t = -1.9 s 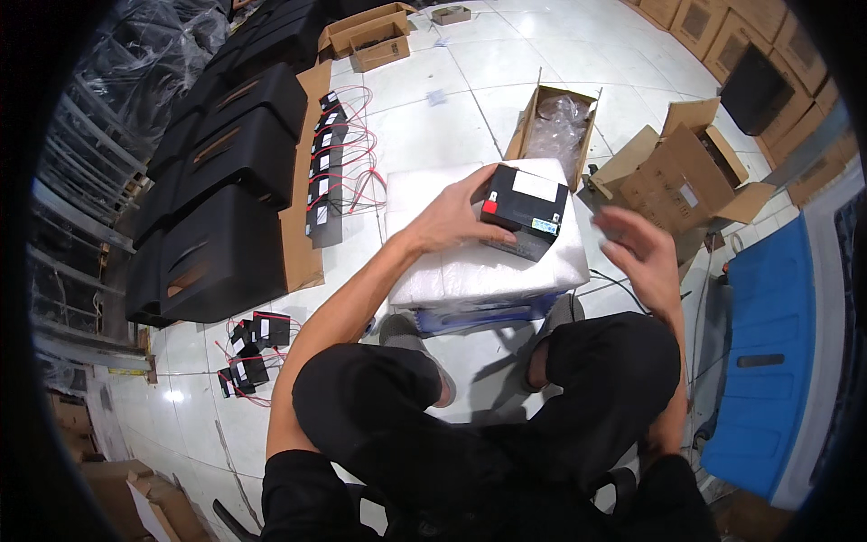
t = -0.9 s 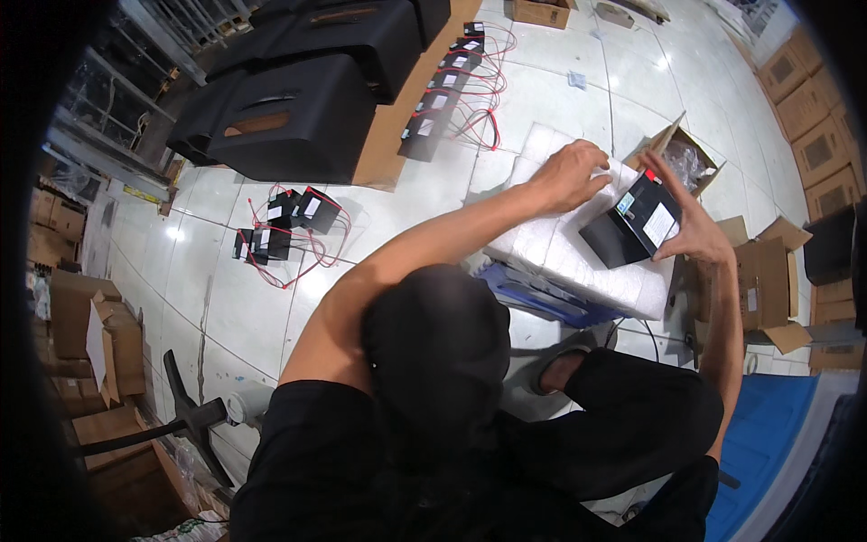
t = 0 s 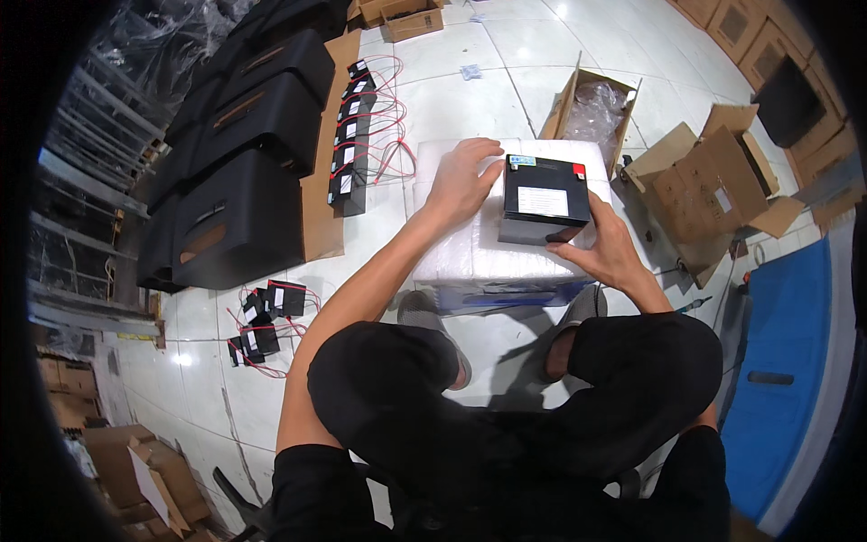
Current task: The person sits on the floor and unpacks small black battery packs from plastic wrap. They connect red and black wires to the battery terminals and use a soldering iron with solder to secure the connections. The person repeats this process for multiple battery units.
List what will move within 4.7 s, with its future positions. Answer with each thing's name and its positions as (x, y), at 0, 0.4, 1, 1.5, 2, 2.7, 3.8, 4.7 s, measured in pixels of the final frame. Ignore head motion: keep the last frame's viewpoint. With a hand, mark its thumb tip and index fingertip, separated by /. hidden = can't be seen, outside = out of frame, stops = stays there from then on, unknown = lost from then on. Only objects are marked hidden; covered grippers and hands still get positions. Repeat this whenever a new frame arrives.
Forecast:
red and black wire lead with connector: hidden hidden hidden hidden hidden (646, 380) (621, 159) (577, 236)
left hand: (502, 165)/(499, 149) (491, 166)/(495, 151) (423, 179)/(426, 142) (405, 171)/(398, 133) (414, 171)/(407, 136) (429, 169)/(428, 140) (596, 52)/(609, 94) (598, 191)/(614, 220)
right hand: (553, 251)/(574, 186) (560, 253)/(578, 199) (565, 250)/(572, 230) (586, 249)/(589, 235) (666, 345)/(670, 345) (658, 380)/(656, 388) (722, 153)/(701, 169) (615, 191)/(594, 189)

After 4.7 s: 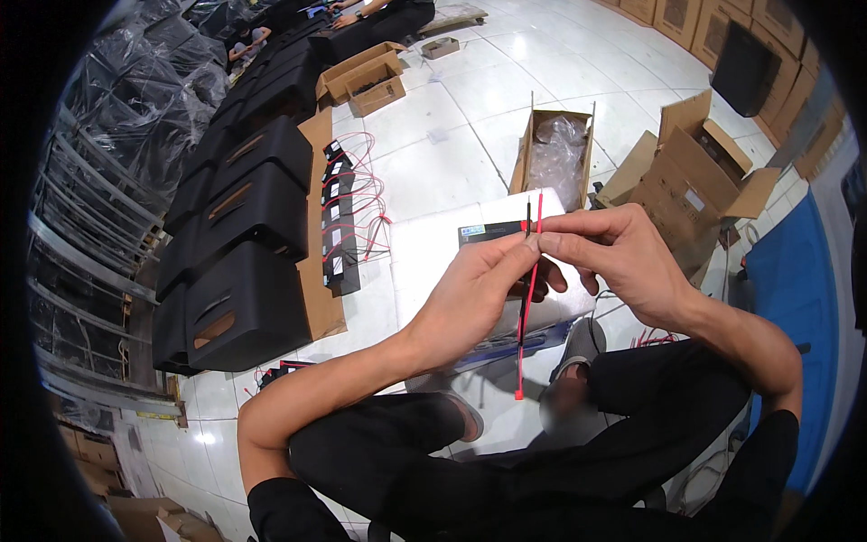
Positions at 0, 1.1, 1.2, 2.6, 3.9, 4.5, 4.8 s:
red and black wire lead with connector: (527, 291) (533, 300) (532, 298) (531, 291) (524, 307) (495, 317) (509, 334)
left hand: (536, 248)/(563, 267) (481, 248)/(477, 272) (482, 249)/(478, 271) (486, 243)/(480, 266) (485, 241)/(489, 263) (486, 256)/(481, 275) (526, 296)/(522, 318)
right hand: (552, 243)/(538, 244) (551, 231)/(559, 253) (551, 231)/(560, 253) (550, 228)/(558, 250) (544, 264)/(544, 237) (544, 234)/(562, 243) (527, 250)/(552, 253)

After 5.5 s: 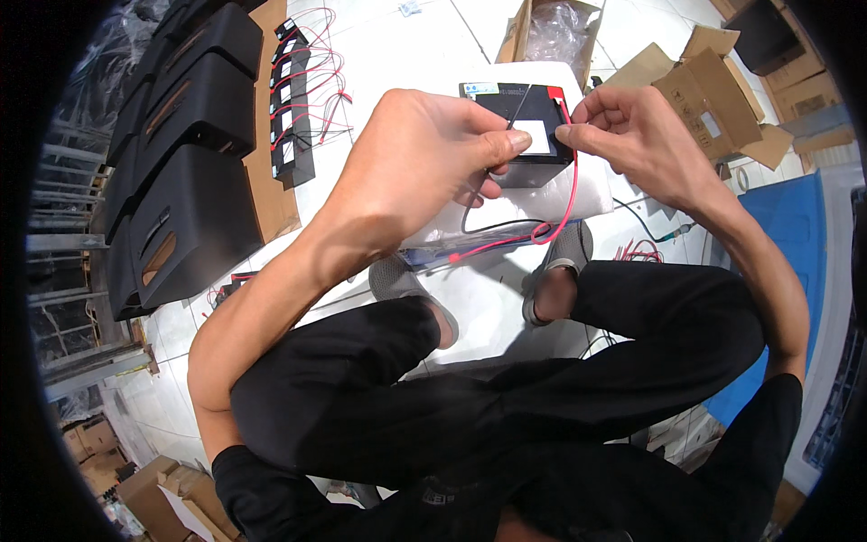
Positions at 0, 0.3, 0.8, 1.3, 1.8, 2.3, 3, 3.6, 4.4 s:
black battery with white label: (526, 129) (526, 129) (526, 129) (526, 129) (504, 134) (504, 142) (503, 143) stops
left hand: (522, 140)/(506, 151) (509, 144)/(492, 152) (519, 145)/(507, 162) (506, 180)/(474, 166) (515, 193)/(473, 119) (529, 200)/(476, 117) (532, 198)/(476, 115) (531, 200)/(477, 117) (526, 201)/(474, 115)
right hand: (568, 134)/(585, 141) (567, 147)/(581, 151) (540, 137)/(537, 132) (512, 123)/(518, 143) (516, 119)/(535, 151) (515, 123)/(538, 159) (506, 114)/(529, 142) (507, 112)/(527, 141) (527, 155)/(516, 134)

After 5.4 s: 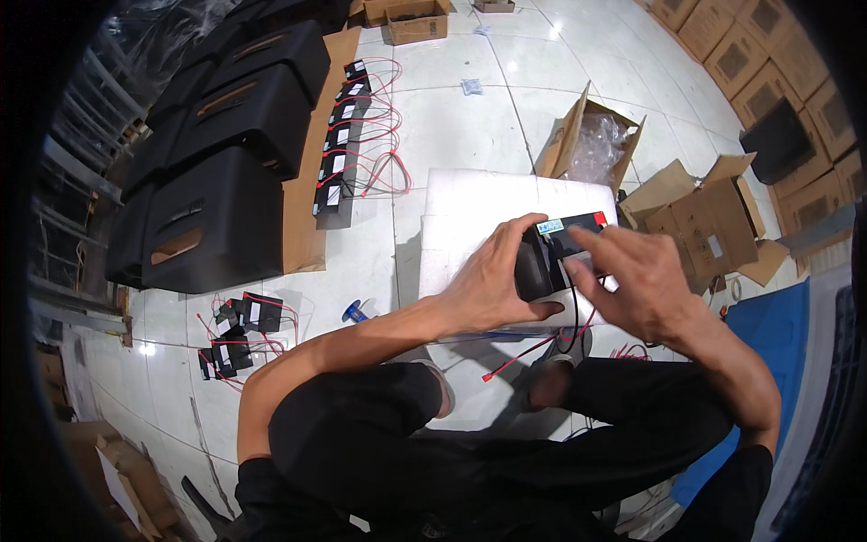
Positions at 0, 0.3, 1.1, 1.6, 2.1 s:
red and black wire lead with connector: (569, 329) (569, 329) (559, 330) (540, 336) (540, 336)
left hand: (551, 310)/(540, 218) (515, 316)/(509, 213) (505, 319)/(509, 235) (416, 218)/(421, 190) (298, 353)/(301, 355)
right hand: (580, 265)/(574, 231) (672, 200)/(666, 195) (594, 261)/(602, 274) (680, 211)/(673, 237) (619, 306)/(611, 321)

